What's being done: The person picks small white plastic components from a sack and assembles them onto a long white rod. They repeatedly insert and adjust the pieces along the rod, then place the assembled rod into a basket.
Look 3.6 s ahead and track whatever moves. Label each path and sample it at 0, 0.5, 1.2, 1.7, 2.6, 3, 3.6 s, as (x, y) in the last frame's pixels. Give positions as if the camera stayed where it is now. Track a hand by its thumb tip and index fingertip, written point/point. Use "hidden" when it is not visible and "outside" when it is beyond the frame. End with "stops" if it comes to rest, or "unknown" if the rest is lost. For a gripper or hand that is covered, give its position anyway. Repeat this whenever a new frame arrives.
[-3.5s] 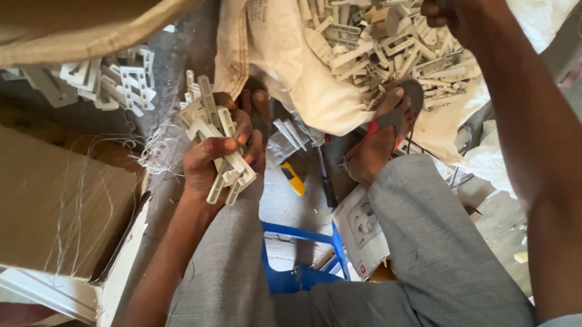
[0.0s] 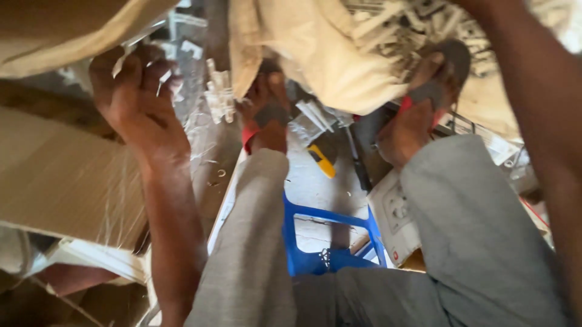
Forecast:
small flat white plastic piece: hidden hidden (322, 63) (272, 104) (271, 98) (279, 96) (271, 96)
left hand: (135, 72)/(127, 43) (348, 112)/(346, 94) (325, 94)/(308, 58) (282, 76)/(286, 71) (290, 90)/(291, 89) (299, 89)/(299, 91) (291, 93)/(291, 92)

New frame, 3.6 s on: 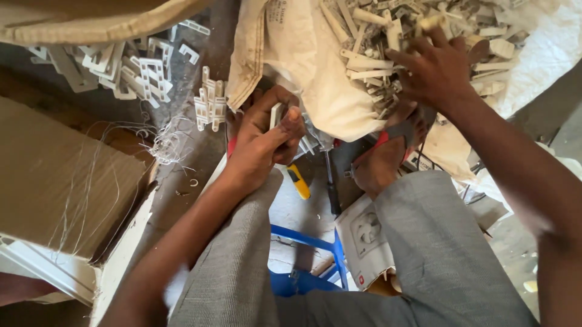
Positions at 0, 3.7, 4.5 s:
small flat white plastic piece: (276, 116) (277, 128) (280, 131)
tan plastic pipe fitting: (429, 24) hidden (417, 31)
left hand: (296, 116)/(296, 115) (293, 127)/(290, 133) (297, 129)/(295, 138)

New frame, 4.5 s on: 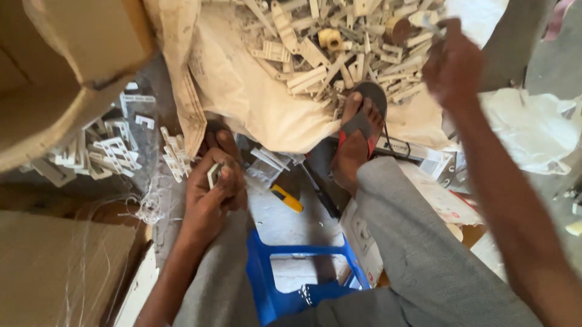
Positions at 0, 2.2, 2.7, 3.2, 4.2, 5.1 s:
small flat white plastic piece: (214, 175) (209, 176) (219, 190) (226, 183) stops
left hand: (226, 169)/(233, 176) (219, 168)/(226, 176) (233, 181)/(234, 191) (242, 180)/(240, 184) (243, 173)/(244, 180) (240, 175)/(242, 179)

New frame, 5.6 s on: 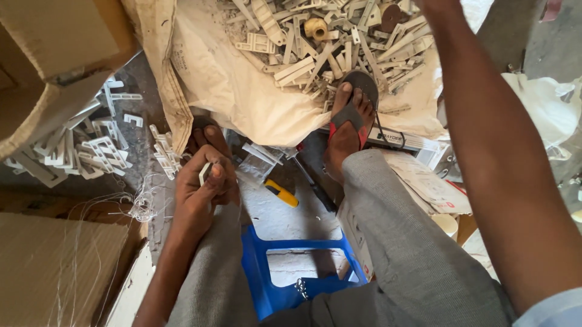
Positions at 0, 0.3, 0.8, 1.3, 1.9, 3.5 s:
wide white plastic piece: hidden hidden hidden outside (214, 161) hidden
left hand: (216, 168)/(222, 173) (211, 170)/(217, 175) (206, 169)/(216, 176) (206, 169)/(213, 176) (174, 148)/(193, 127) (8, 143)/(9, 148)

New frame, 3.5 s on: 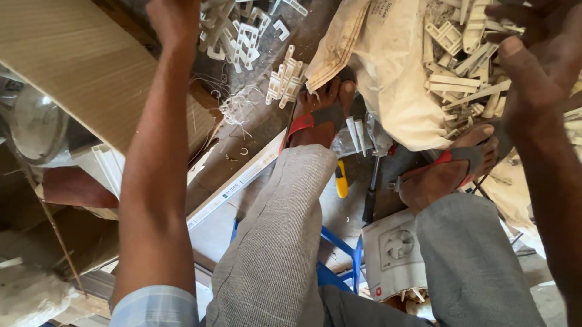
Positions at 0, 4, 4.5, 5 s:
left hand: outside (377, 159)/(367, 145) stops
right hand: (499, 61)/(529, 8) (470, 35)/(483, 14) unknown

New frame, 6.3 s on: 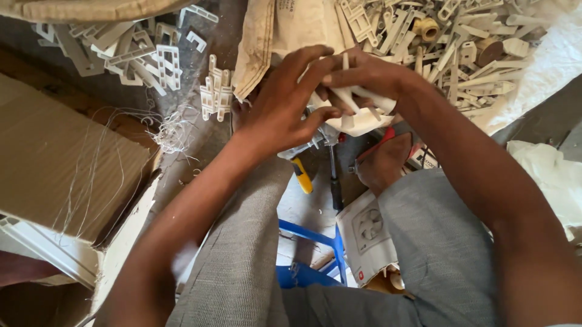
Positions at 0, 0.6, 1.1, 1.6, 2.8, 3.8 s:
white tapered plastic rod: (344, 97) (327, 79) (322, 75) (315, 82) (345, 84) (309, 67)
white tapered plastic rod: (346, 80) (364, 59) (367, 31) (352, 33) hidden (341, 21)
white tapered plastic rod: (375, 98) (397, 93) (392, 62) (358, 94) hidden hidden
left hand: (333, 112)/(337, 55) (316, 89)/(307, 74) (324, 85)/(313, 77) (314, 94)/(306, 62) (334, 109)/(334, 100) (294, 90)/(303, 91)
right hand: (327, 82)/(327, 94) (352, 53)/(344, 54) outside/(383, 5) (324, 45)/(326, 54) unknown

